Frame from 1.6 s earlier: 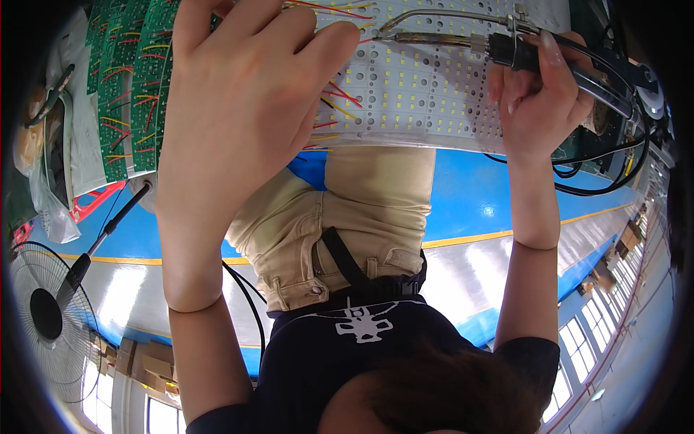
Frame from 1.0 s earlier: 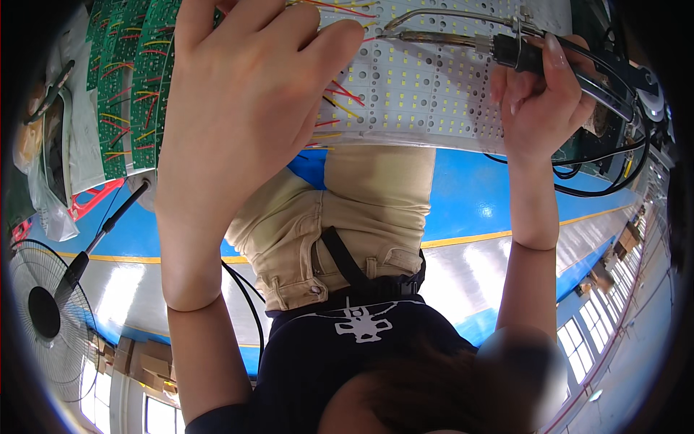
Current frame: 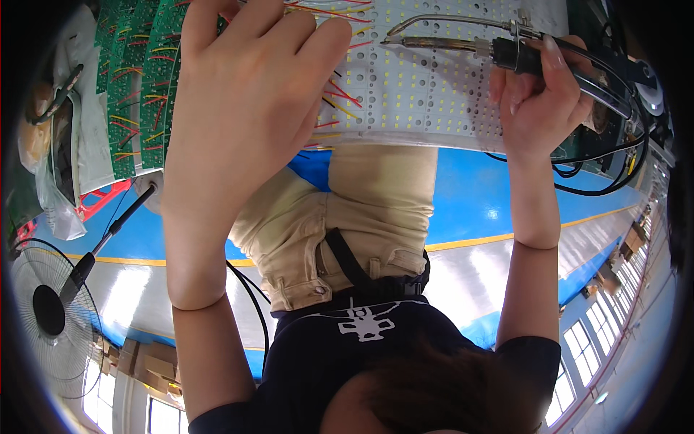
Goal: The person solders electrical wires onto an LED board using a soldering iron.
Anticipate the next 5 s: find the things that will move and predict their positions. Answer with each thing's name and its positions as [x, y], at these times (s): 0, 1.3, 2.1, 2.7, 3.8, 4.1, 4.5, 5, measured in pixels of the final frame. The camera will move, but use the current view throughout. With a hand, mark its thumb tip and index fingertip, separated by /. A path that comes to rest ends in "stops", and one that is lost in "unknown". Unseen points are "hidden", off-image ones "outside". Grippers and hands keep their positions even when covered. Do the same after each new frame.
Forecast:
soldering iron with solder feed tube: [517, 55] [505, 52] [512, 52] [511, 51] [503, 48] [504, 45] [503, 45] [509, 51]
left hand: [323, 56]/[336, 46] [271, 48]/[253, 4] [186, 72]/[176, 52] [201, 68]/[203, 46] [274, 79]/[270, 67] [263, 71]/[265, 61] [277, 64]/[277, 57] [280, 72]/[281, 65]
right hand: [551, 47]/[540, 56] [535, 34]/[525, 41] [541, 44]/[522, 45] [539, 42]/[523, 43] [534, 36]/[531, 53] [535, 35]/[534, 54] [535, 35]/[536, 51] [541, 42]/[537, 56]

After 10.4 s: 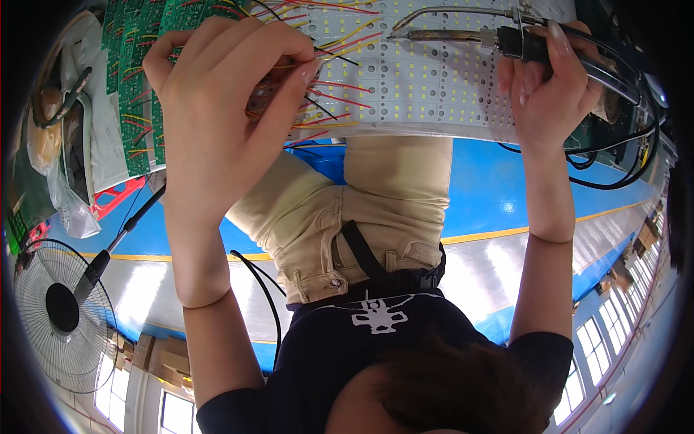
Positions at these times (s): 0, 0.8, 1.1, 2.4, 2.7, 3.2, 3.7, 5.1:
soldering iron with solder feed tube: [522, 44] [521, 36] [518, 37] [525, 41] [524, 39] [534, 43] [560, 60] [608, 176]
red and yellow wire pair: [349, 43] [348, 43] [347, 44] [350, 43] [348, 44] [352, 43] [352, 48] [324, 51]
left hand: [298, 67]/[300, 60] [295, 68]/[300, 60] [295, 68]/[299, 61] [297, 67]/[301, 59] [300, 68]/[304, 58] [304, 65]/[305, 59] [305, 75]/[305, 62] [278, 71]/[277, 57]
right hand: [559, 39]/[540, 45] [548, 21]/[545, 47] [548, 19]/[547, 47] [559, 27]/[555, 58] [558, 24]/[547, 47] [565, 34]/[555, 61] [590, 66]/[573, 54] [618, 200]/[602, 185]

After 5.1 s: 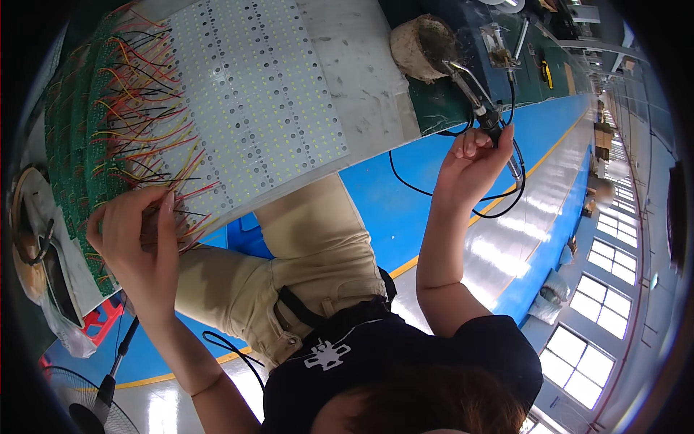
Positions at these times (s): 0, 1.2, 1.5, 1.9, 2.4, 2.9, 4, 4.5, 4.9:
soldering iron with solder feed tube: [490, 122] [338, 121] [346, 116] [340, 120] [350, 107] [337, 113] [369, 88] [367, 95] [368, 94]
red and yellow wire pair: [186, 174] [198, 164] stops
left hand: [163, 202]/[158, 194] [173, 195]/[170, 189] [171, 196]/[170, 190] [171, 195]/[171, 190] [171, 197]/[172, 192] [171, 196]/[172, 191] [217, 193]/[218, 166] [227, 208]/[230, 194] [221, 221]/[227, 205]
right hand: [513, 134]/[488, 134] [323, 136]/[350, 94] [340, 118]/[351, 97] [343, 114]/[327, 103] [352, 96]/[378, 80] [352, 102]/[360, 81] [350, 112]/[356, 78] [399, 105]/[364, 78] [444, 91]/[375, 80]

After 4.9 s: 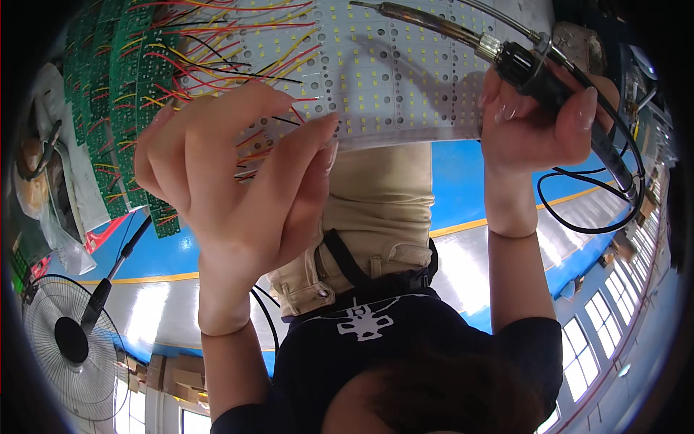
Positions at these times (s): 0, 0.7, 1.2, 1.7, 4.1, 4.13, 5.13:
soldering iron with solder feed tube: [527, 73] [520, 71] [545, 49] [542, 58] [513, 75] [513, 76] [501, 84]
left hand: [301, 148]/[320, 130] [326, 197]/[320, 189] [319, 130]/[331, 98] [316, 128]/[328, 109] [322, 139]/[331, 121] [322, 139]/[330, 120] [338, 143]/[335, 133]
right hand: [599, 119]/[544, 65] [595, 116]/[538, 60] [605, 91]/[535, 41] [609, 121]/[536, 67] [544, 124]/[536, 71] [547, 127]/[538, 74] [541, 139]/[527, 88]

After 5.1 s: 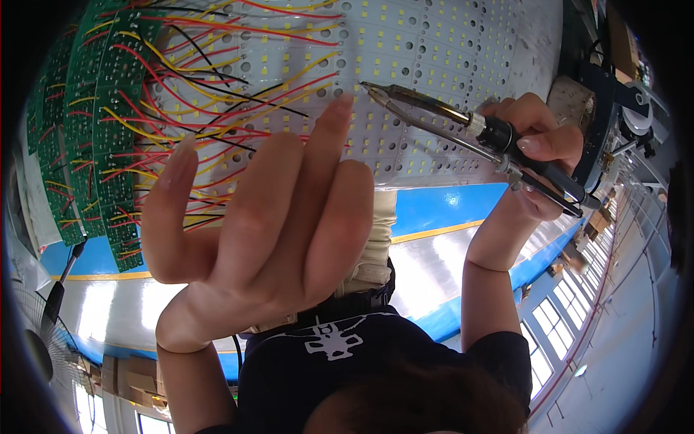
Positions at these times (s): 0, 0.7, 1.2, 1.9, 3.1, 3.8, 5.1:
right hand: [526, 193]/[527, 147] [523, 188]/[526, 144] [528, 195]/[531, 145] [524, 190]/[526, 144] [528, 177]/[536, 140] [542, 185]/[543, 142] [540, 184]/[541, 143]

